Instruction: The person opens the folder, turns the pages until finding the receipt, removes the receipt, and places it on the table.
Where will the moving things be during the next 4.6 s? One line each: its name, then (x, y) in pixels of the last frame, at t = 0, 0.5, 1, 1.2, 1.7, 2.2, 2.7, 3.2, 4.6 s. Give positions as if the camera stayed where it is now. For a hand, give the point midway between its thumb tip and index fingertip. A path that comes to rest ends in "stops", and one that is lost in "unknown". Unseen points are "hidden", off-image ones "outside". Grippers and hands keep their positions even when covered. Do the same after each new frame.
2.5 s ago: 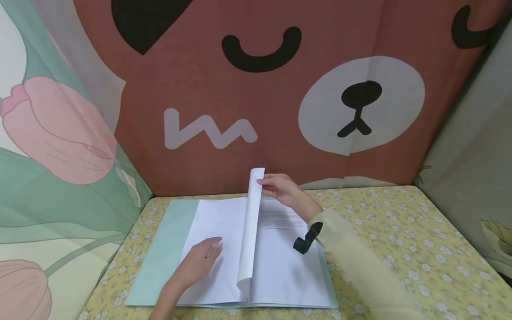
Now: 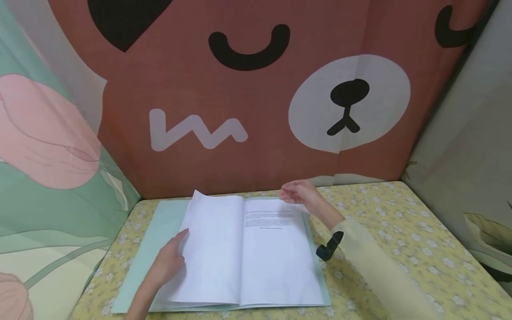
left hand: (183, 243) (189, 255) (197, 254) (202, 255) (208, 256) stops
right hand: (284, 187) (295, 199) (296, 203) (296, 205) (296, 209) (295, 209) (293, 211) (292, 208) (296, 197)

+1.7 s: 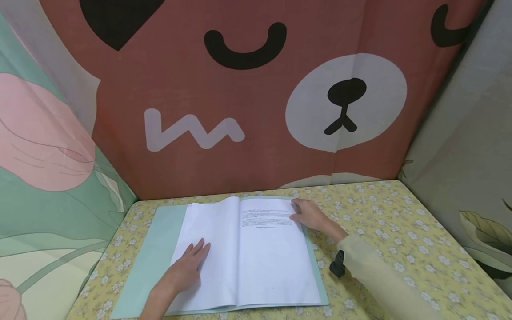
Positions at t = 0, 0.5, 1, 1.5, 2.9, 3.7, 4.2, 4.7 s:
right hand: (293, 208) (293, 209) (290, 210) (290, 208) (293, 197) (293, 199) (288, 193) (281, 188)

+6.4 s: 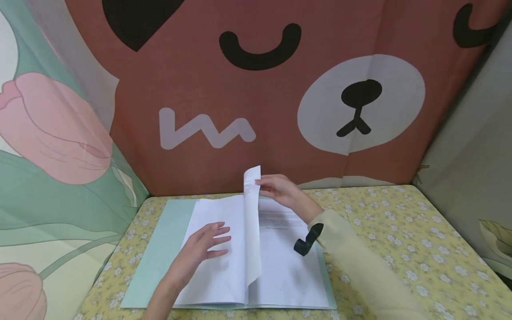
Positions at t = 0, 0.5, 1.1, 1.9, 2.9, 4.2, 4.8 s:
white printed page: (252, 235) (240, 238) (232, 243) (230, 249) (224, 253) (215, 257) (215, 257)
left hand: (226, 224) (221, 218) (221, 226) (193, 234) (207, 250) (217, 254) (218, 254)
right hand: (258, 179) (242, 180) (234, 184) (285, 192) (298, 202) (300, 211) (298, 202)

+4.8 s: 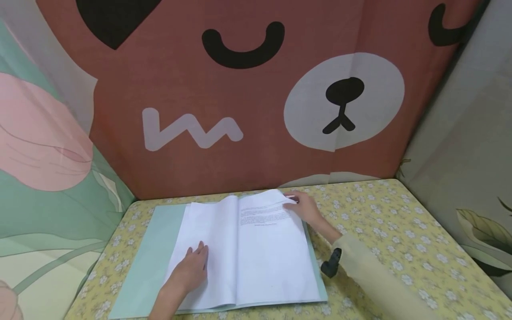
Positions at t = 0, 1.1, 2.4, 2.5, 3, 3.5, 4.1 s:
white printed page: (273, 246) (271, 242) (248, 240) (245, 240) (229, 240) (219, 246) (212, 244)
left hand: (208, 255) (208, 255) (220, 227) (220, 223) (219, 216) (216, 227) (195, 233)
right hand: (287, 200) (285, 189) (257, 185) (255, 185) (241, 186) (231, 187) (243, 192)

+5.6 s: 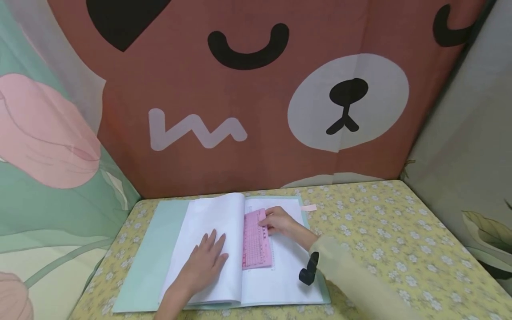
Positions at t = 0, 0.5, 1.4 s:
pink receipt: (256, 238) (270, 229) (339, 220)
right hand: (260, 223) (274, 211) (347, 204)

